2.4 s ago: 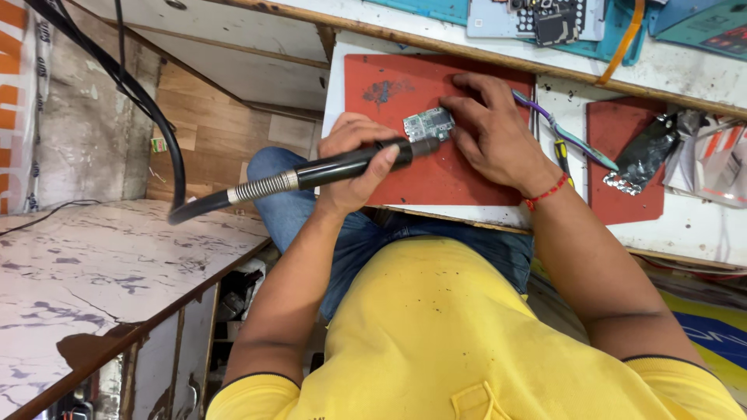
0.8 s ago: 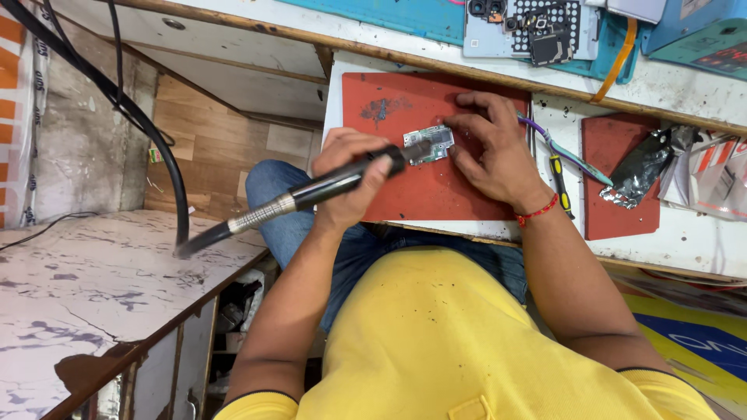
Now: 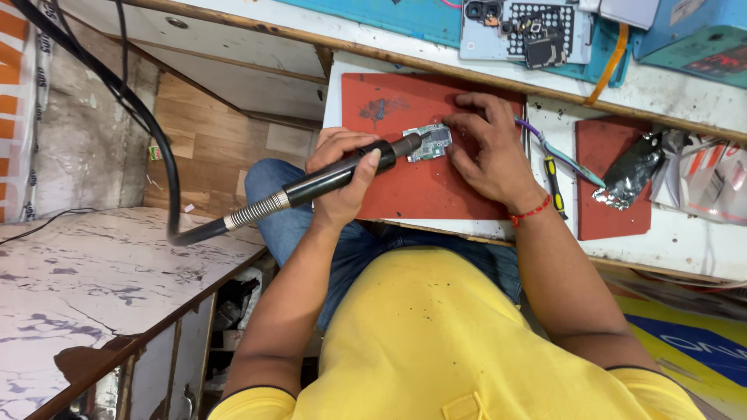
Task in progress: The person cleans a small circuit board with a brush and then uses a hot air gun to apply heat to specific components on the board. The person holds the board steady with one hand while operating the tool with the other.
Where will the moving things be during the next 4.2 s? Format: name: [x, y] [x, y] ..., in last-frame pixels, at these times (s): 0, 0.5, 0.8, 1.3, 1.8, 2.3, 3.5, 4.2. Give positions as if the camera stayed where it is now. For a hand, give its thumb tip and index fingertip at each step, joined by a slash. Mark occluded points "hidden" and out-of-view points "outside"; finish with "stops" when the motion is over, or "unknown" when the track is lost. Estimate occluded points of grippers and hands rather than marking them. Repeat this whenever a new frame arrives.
black hot air gun: [327, 180] [331, 178] [334, 186] [326, 176] [328, 178] [330, 179] [310, 179] [315, 179]
left hand: [382, 160]/[377, 145] [385, 156]/[379, 141] [390, 163]/[383, 148] [382, 157]/[375, 144] [385, 156]/[377, 139] [385, 156]/[378, 140] [370, 153]/[362, 139] [375, 153]/[365, 140]
right hand: [453, 146]/[448, 119] [452, 150]/[444, 122] [451, 146]/[446, 119] [451, 145]/[444, 117] [453, 144]/[445, 117] [449, 149]/[445, 121] [439, 140]/[431, 113] [445, 141]/[432, 117]

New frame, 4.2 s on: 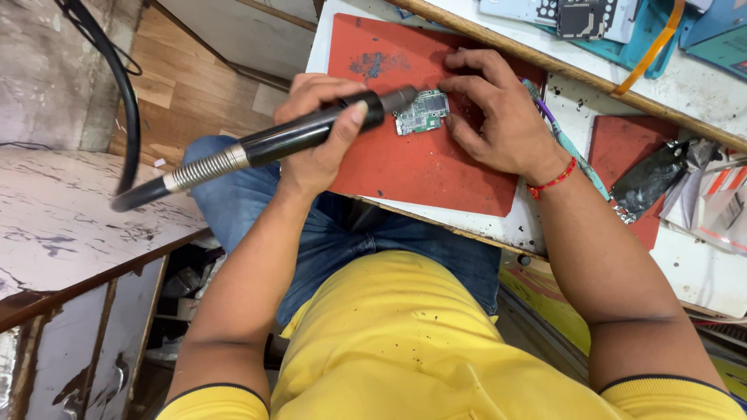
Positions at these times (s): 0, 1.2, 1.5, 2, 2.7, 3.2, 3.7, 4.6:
black hot air gun: [292, 134] [302, 143] [286, 135] [284, 137] [296, 135] [301, 133] [307, 145] [308, 147]
left hand: [370, 113]/[360, 96] [374, 122]/[364, 96] [367, 117]/[357, 97] [358, 114]/[351, 95] [366, 117]/[359, 94] [368, 120]/[363, 99] [379, 125]/[373, 105] [380, 130]/[370, 107]

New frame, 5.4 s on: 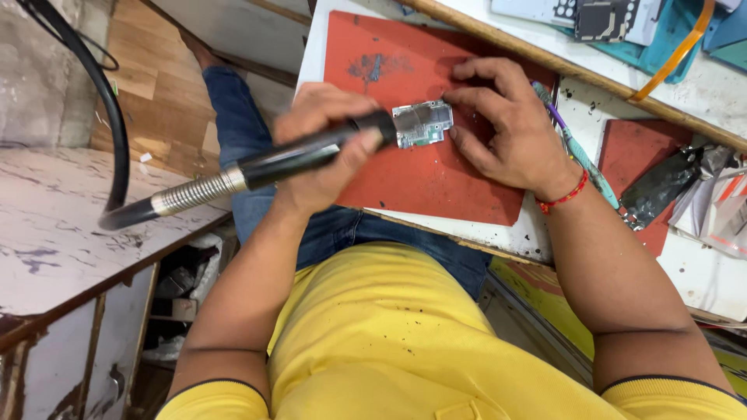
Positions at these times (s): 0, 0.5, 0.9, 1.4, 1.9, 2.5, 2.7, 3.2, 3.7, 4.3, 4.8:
black hot air gun: [294, 156] [305, 159] [288, 149] [296, 152] [298, 161] [290, 147] [289, 143] [282, 146] [291, 147] stops
left hand: [377, 129]/[364, 104] [383, 143]/[371, 114] [371, 126]/[360, 99] [375, 133]/[367, 107] [384, 146]/[376, 117] [379, 126]/[366, 103] [375, 131]/[366, 104] [371, 124]/[361, 98] [374, 127]/[363, 101] [382, 135]/[372, 106] [383, 128]/[369, 102]
right hand: [458, 127]/[452, 92] [456, 125]/[454, 93] [460, 119]/[459, 89] [456, 131]/[447, 93] [461, 124]/[454, 88] [462, 123]/[456, 87] [457, 126]/[452, 89] [463, 120]/[460, 81] [462, 116]/[460, 77] [460, 125]/[454, 89] [456, 127]/[450, 93]

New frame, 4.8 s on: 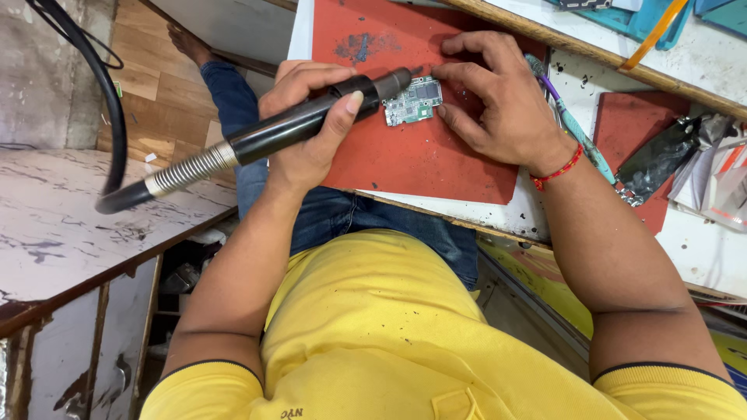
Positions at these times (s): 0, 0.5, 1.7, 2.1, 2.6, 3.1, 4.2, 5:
black hot air gun: [282, 129] [300, 136] [294, 132] [300, 140] [292, 139] [279, 133] [274, 141] [291, 151]
left hand: [369, 108]/[355, 85] [374, 114]/[365, 91] [375, 119]/[364, 89] [383, 120]/[372, 89] [374, 125]/[363, 97] [364, 110]/[351, 81] [362, 110]/[348, 82] [370, 125]/[357, 94]
right hand: [446, 109]/[437, 74] [451, 108]/[444, 71] [455, 103]/[444, 64] [461, 102]/[453, 62] [453, 106]/[440, 68] [452, 103]/[441, 68] stops

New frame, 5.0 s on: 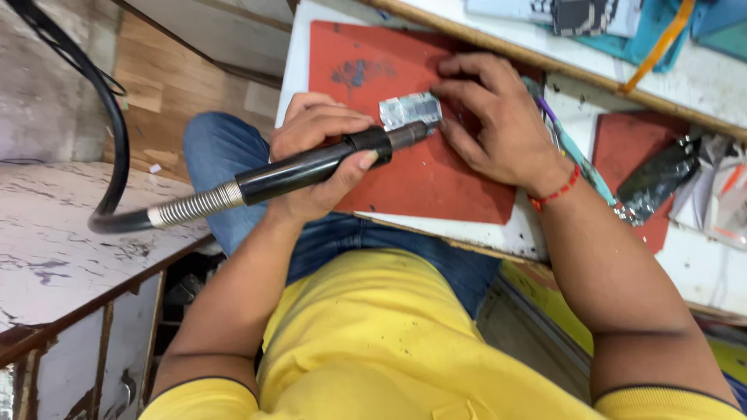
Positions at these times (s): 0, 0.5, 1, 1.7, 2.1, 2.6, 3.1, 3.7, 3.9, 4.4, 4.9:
black hot air gun: [292, 173] [284, 159] [280, 156] [283, 155] [286, 155] [285, 154] [294, 162] [292, 154] [290, 152] [299, 164] [307, 166]

